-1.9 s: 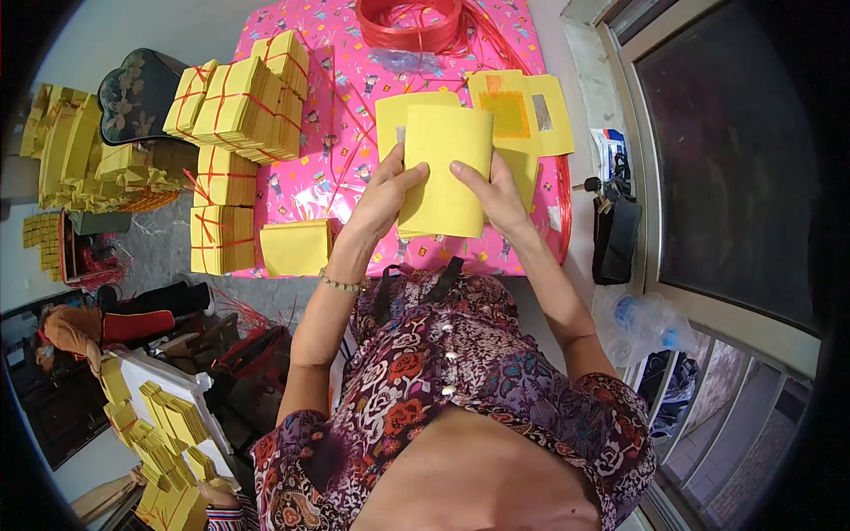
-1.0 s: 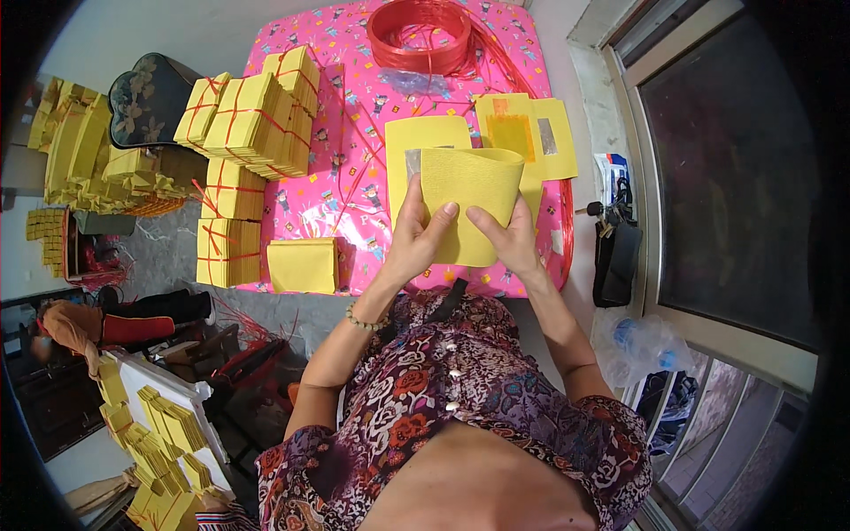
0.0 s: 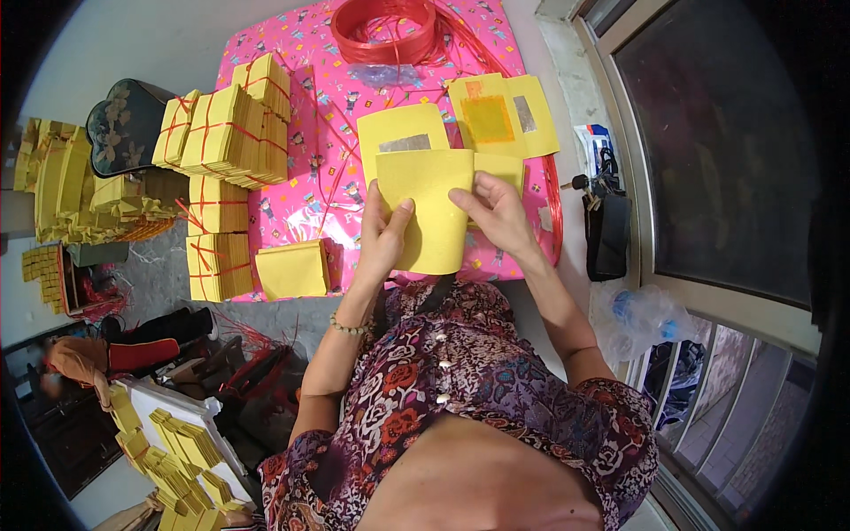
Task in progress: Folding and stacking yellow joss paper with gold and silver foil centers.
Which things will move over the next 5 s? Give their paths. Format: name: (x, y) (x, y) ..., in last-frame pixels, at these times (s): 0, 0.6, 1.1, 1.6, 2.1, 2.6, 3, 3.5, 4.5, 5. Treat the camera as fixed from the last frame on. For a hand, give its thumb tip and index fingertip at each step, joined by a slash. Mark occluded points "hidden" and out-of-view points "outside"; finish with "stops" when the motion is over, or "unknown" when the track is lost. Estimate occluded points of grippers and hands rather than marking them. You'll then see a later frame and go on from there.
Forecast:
bunch of yellow joss paper sheets: (425, 212) (433, 217) (427, 208) (475, 250) (491, 230) (494, 189) (494, 194) (502, 178) stops
bunch of yellow joss paper sheets with silver foil: (402, 135) (402, 135) (402, 135) (402, 135) (402, 135) (402, 135) (402, 135) (402, 135) (409, 163) (407, 157)
left hand: (410, 199)/(401, 172) (408, 203)/(397, 175) (398, 200)/(384, 177) (435, 238)/(430, 212) (453, 221)/(447, 199) (390, 206)/(387, 189) (392, 225)/(391, 203) (389, 225)/(393, 203) (389, 207)/(384, 208) (406, 205)/(409, 188)
right hand: (458, 187)/(452, 185) (447, 226)/(441, 218) (449, 247)/(451, 246) (485, 219)/(481, 215) (492, 235)/(488, 232) (507, 189)/(510, 187) (508, 193)/(519, 187) (465, 203)/(470, 176) (449, 201)/(450, 195) (443, 193)/(444, 185)

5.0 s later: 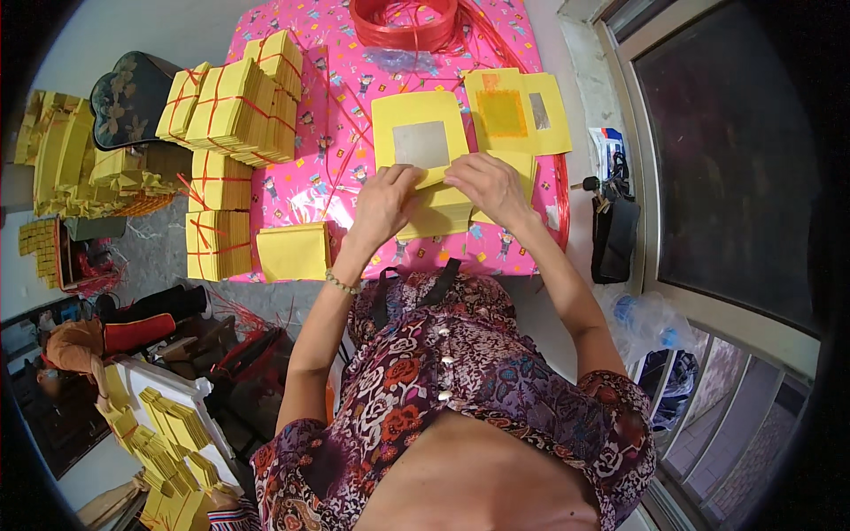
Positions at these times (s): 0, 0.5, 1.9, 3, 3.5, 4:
bunch of yellow joss paper sheets with silver foil: (421, 143) (441, 157) (447, 182) (457, 193) (453, 198) (447, 195)
left hand: (415, 192)/(420, 175) (424, 184)/(426, 161) (430, 171)/(430, 147) (448, 184)/(436, 154) (441, 183)/(430, 156) (434, 182)/(422, 153)
right hand: (453, 182)/(455, 175) (470, 165)/(467, 126) (460, 167)/(456, 152) (473, 184)/(464, 169) (479, 160)/(471, 151) (485, 164)/(477, 164)

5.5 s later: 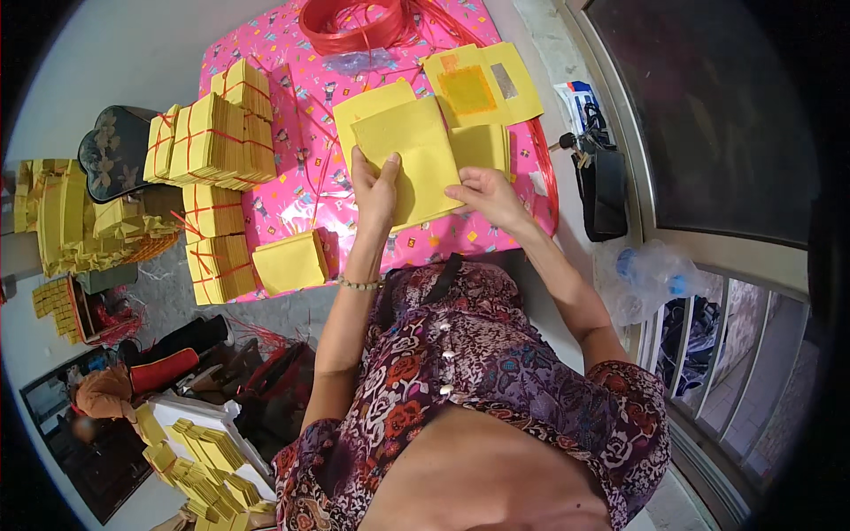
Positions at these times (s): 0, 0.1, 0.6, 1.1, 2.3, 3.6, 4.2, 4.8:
bunch of yellow joss paper sheets with silver foil: (410, 162) (407, 159) (452, 205) (485, 158) (488, 149) (472, 150) stops
bunch of yellow joss paper sheets with orange streak: (369, 105) (369, 105) (369, 105) (369, 105) (369, 105) (380, 145) stops
left hand: (395, 153)/(379, 135) (393, 154)/(376, 138) (427, 203)/(413, 181) (467, 158)/(450, 139) (497, 175)/(481, 135) (373, 206)/(364, 189) (369, 200)/(368, 196) (369, 200)/(368, 196)
right hand: (447, 189)/(442, 185) (451, 192)/(447, 190) (467, 181)/(464, 187) (498, 134)/(491, 131) (495, 175)/(500, 141) (429, 178)/(430, 175) (428, 170)/(429, 167) (427, 171)/(430, 171)

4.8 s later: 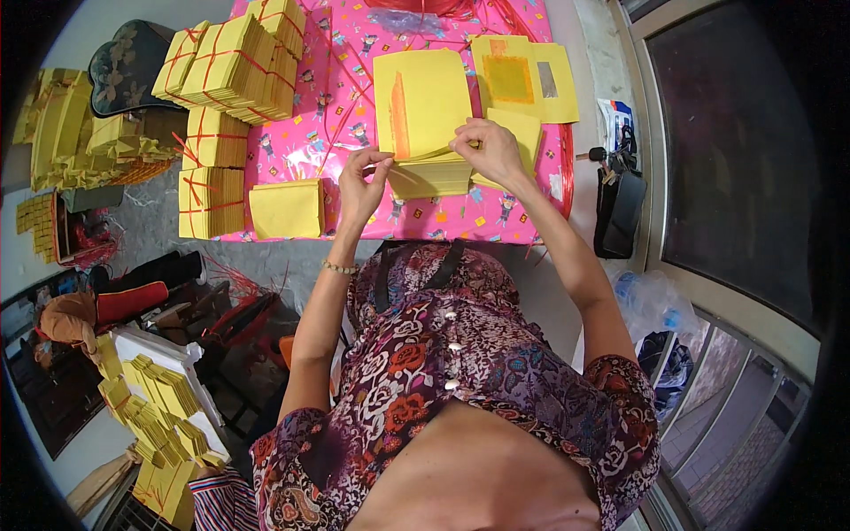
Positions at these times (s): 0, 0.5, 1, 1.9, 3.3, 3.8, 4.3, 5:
bunch of yellow joss paper sheets with orange streak: (424, 105) (423, 100) (435, 101) (444, 128) (458, 131) (459, 131) (456, 137) (446, 158)
left hand: (388, 160)/(388, 156) (416, 162)/(402, 139) (413, 124)/(418, 109) (435, 131)/(421, 91) (446, 126)/(427, 85) (449, 120)/(433, 89) (446, 122)/(431, 90) (433, 138)/(424, 102)
right hand: (456, 144)/(459, 146) (454, 137)/(457, 137) (462, 117)/(482, 78) (454, 133)/(451, 107) (478, 115)/(474, 91) (478, 106)/(472, 92) (487, 94)/(477, 89) (479, 138)/(468, 137)

